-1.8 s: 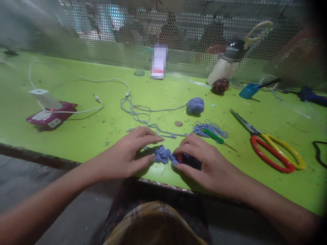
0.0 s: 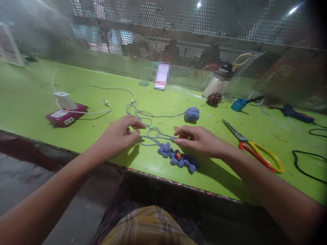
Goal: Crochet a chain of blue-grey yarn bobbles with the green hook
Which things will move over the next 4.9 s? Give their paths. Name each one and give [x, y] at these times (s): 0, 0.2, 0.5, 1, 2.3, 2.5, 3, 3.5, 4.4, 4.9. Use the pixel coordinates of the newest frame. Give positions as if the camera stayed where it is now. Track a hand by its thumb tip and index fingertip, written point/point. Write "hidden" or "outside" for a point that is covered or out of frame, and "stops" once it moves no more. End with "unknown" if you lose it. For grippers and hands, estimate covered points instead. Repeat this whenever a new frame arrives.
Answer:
blue crocheted flower chain with orange bead: [177, 158] [177, 158] [177, 158] [179, 159] [183, 163] [176, 153] [178, 161] [180, 164] stops
left hand: [139, 130]/[143, 129] [145, 140]/[143, 140] [144, 136]/[142, 140] [157, 121]/[157, 120] [169, 143]/[171, 144] [165, 135]/[176, 132] [149, 134]/[154, 129] [176, 158]/[178, 158] [175, 159]/[183, 156] [179, 181]/[186, 177]
right hand: [174, 144]/[175, 141] [187, 154]/[189, 155] [187, 170]/[187, 159] [188, 169]/[191, 163] [175, 150]/[182, 152] [171, 152]/[180, 155] [184, 151]/[183, 154] [182, 156]/[181, 161] [190, 159]/[187, 161] [190, 172]/[185, 179]

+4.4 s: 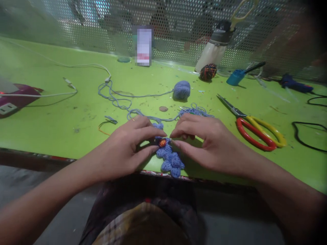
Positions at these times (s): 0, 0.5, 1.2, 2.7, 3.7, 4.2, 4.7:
left hand: [158, 145]/[167, 141] [163, 173]/[173, 166] [162, 166]/[169, 158] [166, 174]/[173, 161] [154, 182]/[166, 165] [147, 129]/[146, 136] [158, 127]/[158, 129]
right hand: [176, 143]/[173, 146] [178, 159]/[171, 169] [182, 164]/[180, 170] [176, 148]/[173, 146] [179, 158]/[186, 165] [179, 128]/[177, 134] [170, 129]/[170, 131]

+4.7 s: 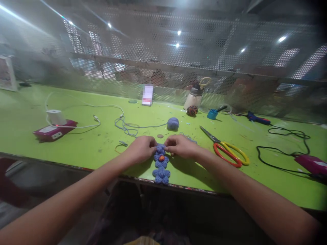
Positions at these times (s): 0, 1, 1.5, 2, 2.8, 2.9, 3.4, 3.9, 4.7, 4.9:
blue crocheted flower chain with orange bead: [161, 163] [158, 155] [159, 155] [166, 153] [169, 147] [169, 146] [172, 141] [168, 141] [152, 140] [150, 136]
left hand: [156, 148]/[157, 150] [161, 142]/[162, 139] [161, 145]/[166, 136] [169, 147]/[173, 143] [163, 117]/[175, 130] [162, 115]/[175, 130] [158, 111]/[181, 131] [160, 112]/[177, 126] [146, 124]/[156, 135] [142, 127]/[147, 134]
right hand: [164, 150]/[164, 151] [161, 128]/[164, 126] [170, 117]/[152, 110] [165, 101]/[164, 100] [178, 79]/[179, 77] [178, 78]/[180, 75] [180, 69]/[185, 65] [179, 49]/[181, 41] [166, 65]/[163, 57] [161, 65]/[157, 57]

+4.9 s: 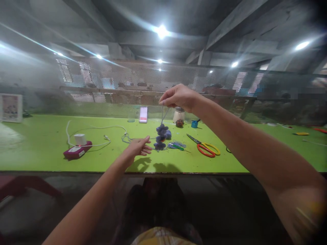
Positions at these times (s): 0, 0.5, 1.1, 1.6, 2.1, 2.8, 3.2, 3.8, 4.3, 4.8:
blue crocheted flower chain with orange bead: [161, 137] [162, 149] [161, 151] [160, 150] [161, 149] [161, 152] [161, 151] [161, 153] [159, 155] [159, 155]
left hand: [152, 136]/[153, 142] [165, 144]/[165, 140] [162, 146]/[163, 145] [161, 145]/[163, 144] [160, 144]/[159, 142] [160, 145]/[159, 143] [161, 145]/[160, 142] [161, 146]/[161, 144] [162, 150]/[163, 146] [160, 147]/[163, 144]
right hand: [161, 105]/[161, 103] [161, 112]/[161, 111] [169, 138]/[168, 137] [162, 146]/[164, 148] [162, 144]/[162, 146] [163, 145]/[163, 147] [164, 148]/[162, 150] stops

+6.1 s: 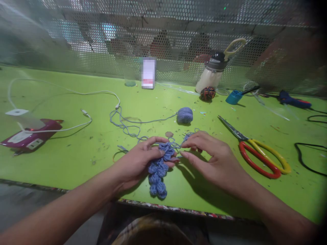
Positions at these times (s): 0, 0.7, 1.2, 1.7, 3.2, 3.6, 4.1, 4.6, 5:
blue crocheted flower chain with orange bead: [159, 169] [164, 170] [164, 172] [165, 172] [163, 158] [161, 143] [158, 146] [159, 150] [165, 149]
left hand: [167, 151]/[169, 142] [169, 152]/[173, 145] [172, 150]/[169, 149] [169, 149]/[166, 149] [163, 139]/[162, 136] [155, 128]/[154, 124] [150, 128]/[150, 126] [151, 130]/[153, 128] [166, 146]/[161, 131]
right hand: [185, 150]/[183, 150] [174, 163]/[172, 167] [178, 157]/[179, 163] [175, 160]/[177, 167] [187, 132]/[185, 132] [163, 160]/[164, 138] [166, 164]/[168, 156] [166, 169]/[167, 159] [167, 167]/[174, 164]

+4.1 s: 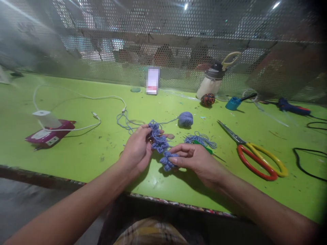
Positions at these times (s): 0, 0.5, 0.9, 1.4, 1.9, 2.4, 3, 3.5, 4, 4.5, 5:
blue crocheted flower chain with orange bead: [160, 145] [161, 148] [167, 147] [167, 147] [163, 140] [163, 138] [161, 140] [166, 164] [160, 185] [153, 240] [168, 164]
left hand: [153, 129]/[154, 127] [154, 130]/[156, 129] [168, 145]/[163, 132] [168, 139]/[162, 128] [164, 135]/[160, 125] [163, 132]/[160, 123] [164, 133]/[160, 125] [177, 152]/[176, 143] [177, 175]/[177, 158] outside/[175, 198] [180, 163]/[180, 147]
right hand: [167, 160]/[169, 155] [167, 165]/[169, 157] [168, 163]/[174, 161] [166, 162]/[175, 162] [168, 172]/[169, 139] [178, 147]/[172, 162] [170, 151]/[173, 178] [170, 151]/[169, 137] [181, 160]/[188, 161] [170, 210]/[190, 195] [178, 141]/[186, 145]

